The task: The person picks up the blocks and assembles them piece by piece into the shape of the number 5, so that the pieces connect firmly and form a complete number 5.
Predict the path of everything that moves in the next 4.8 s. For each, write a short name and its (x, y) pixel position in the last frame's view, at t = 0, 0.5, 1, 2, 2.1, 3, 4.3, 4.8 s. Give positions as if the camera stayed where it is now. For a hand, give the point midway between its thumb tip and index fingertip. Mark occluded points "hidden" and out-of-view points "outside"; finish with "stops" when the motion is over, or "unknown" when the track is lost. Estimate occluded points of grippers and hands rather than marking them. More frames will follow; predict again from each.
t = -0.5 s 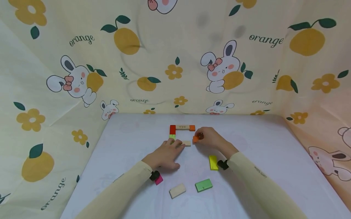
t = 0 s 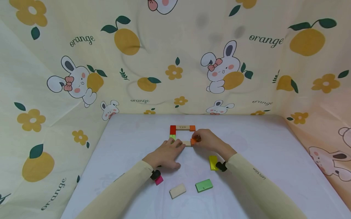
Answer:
yellow rectangular block: (213, 162) (213, 162) (213, 162) (213, 162) (213, 162) (213, 162) (209, 157) (205, 152)
right hand: (196, 143) (195, 145) (196, 145) (197, 141) (200, 140) (215, 160) (211, 158) (206, 152)

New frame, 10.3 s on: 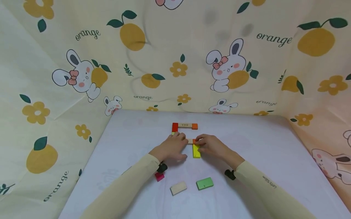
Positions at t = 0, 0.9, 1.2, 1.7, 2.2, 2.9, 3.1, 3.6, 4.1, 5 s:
green rectangular block: (205, 183) (205, 182) (205, 183) (206, 183) (206, 183) (201, 174) (198, 171) (195, 166) (193, 163) (194, 163)
left hand: (190, 150) (209, 181) (209, 184) (209, 185) (209, 185) (204, 176) (202, 173) (198, 168) (197, 164) (197, 164)

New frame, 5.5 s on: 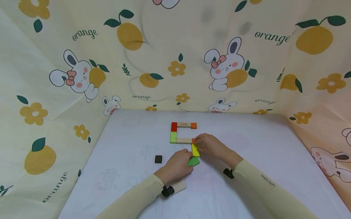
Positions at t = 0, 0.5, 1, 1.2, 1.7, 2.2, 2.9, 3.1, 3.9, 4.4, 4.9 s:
plain wooden rectangular block: (179, 187) (179, 187) (179, 187) (179, 187) (179, 187) (179, 187) (179, 186) (179, 186) (179, 186) (178, 176) (181, 169)
left hand: (195, 164) (195, 164) (195, 164) (195, 164) (192, 156) (186, 166) (186, 185) (186, 186) (185, 187) (183, 175) (185, 168)
right hand: (199, 148) (199, 148) (199, 147) (199, 147) (201, 144) (205, 152) (200, 166) stops

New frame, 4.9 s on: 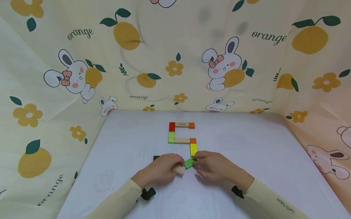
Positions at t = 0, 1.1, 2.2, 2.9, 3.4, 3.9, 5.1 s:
left hand: (183, 168) (183, 167) (183, 166) (184, 166) (167, 153) (161, 160) (164, 156)
right hand: (199, 167) (198, 168) (198, 167) (197, 168) (193, 170) (189, 172) (189, 172)

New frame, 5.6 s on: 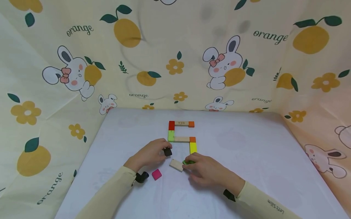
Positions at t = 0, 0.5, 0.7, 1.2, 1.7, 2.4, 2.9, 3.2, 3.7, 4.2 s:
small pink square block: (156, 175) (156, 175) (156, 175) (156, 175) (156, 175) (156, 175) (157, 175) (157, 175) (157, 168) (158, 154)
left hand: (172, 153) (173, 156) (173, 158) (173, 158) (173, 158) (167, 164) (163, 176) (163, 176) (161, 169) (164, 155)

